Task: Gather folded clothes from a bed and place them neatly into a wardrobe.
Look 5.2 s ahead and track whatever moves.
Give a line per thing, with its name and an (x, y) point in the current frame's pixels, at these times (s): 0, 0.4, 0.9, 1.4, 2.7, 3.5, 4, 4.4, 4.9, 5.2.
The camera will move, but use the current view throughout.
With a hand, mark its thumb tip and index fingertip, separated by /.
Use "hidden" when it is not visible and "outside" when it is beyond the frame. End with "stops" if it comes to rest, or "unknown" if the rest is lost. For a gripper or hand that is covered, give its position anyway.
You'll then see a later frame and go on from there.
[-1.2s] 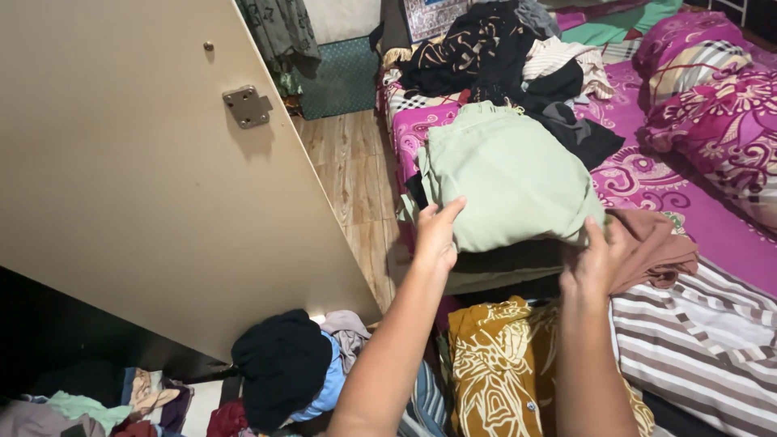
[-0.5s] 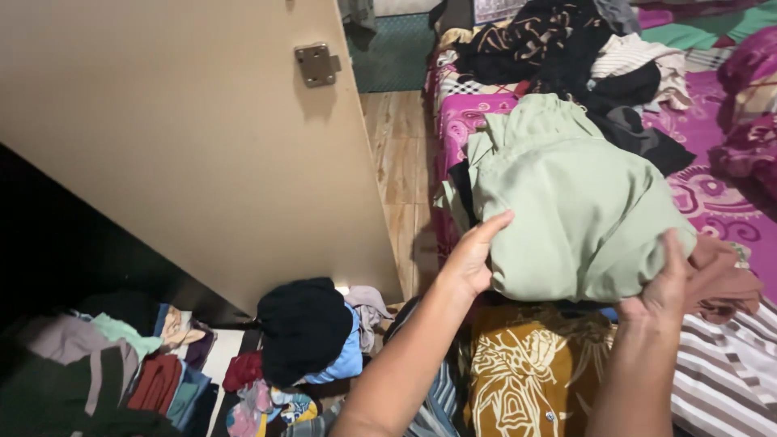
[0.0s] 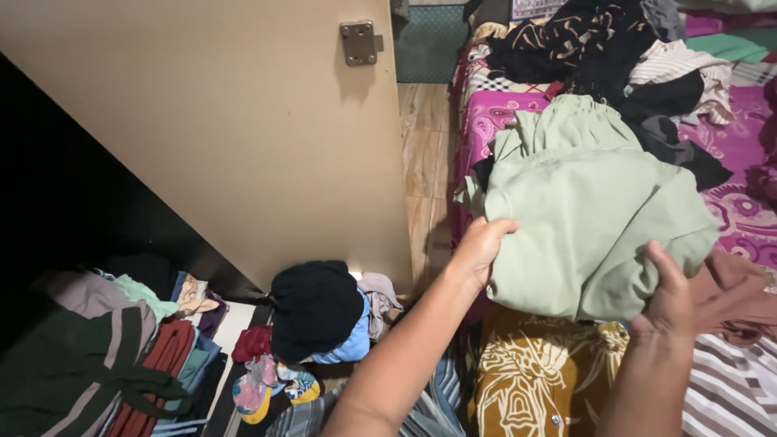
folded pale green garment: (592, 233) (560, 223) (269, 257) (48, 337) outside outside stops
left hand: (515, 222)/(526, 217) (458, 228)/(471, 214) (122, 344)/(134, 307) outside outside outside (33, 331)/(58, 309) (195, 278)/(213, 260) (386, 238)/(398, 226) (449, 219)/(458, 206)
right hand: (640, 248)/(641, 241) (593, 244)/(617, 226) (275, 283)/(279, 251) outside outside outside (108, 294)/(111, 275) (256, 266)/(257, 245) (444, 249)/(446, 228) (515, 240)/(517, 221)

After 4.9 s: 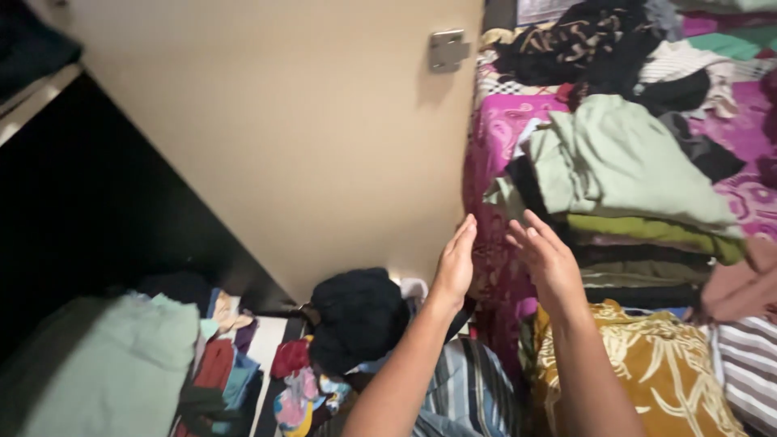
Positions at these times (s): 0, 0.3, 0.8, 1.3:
left hand: (468, 226)/(472, 215) (531, 203)/(533, 192) (528, 196)/(529, 187) (497, 210)/(498, 198)
right hand: (530, 233)/(524, 214) (602, 220)/(596, 203) (619, 214)/(615, 197) (606, 216)/(600, 198)

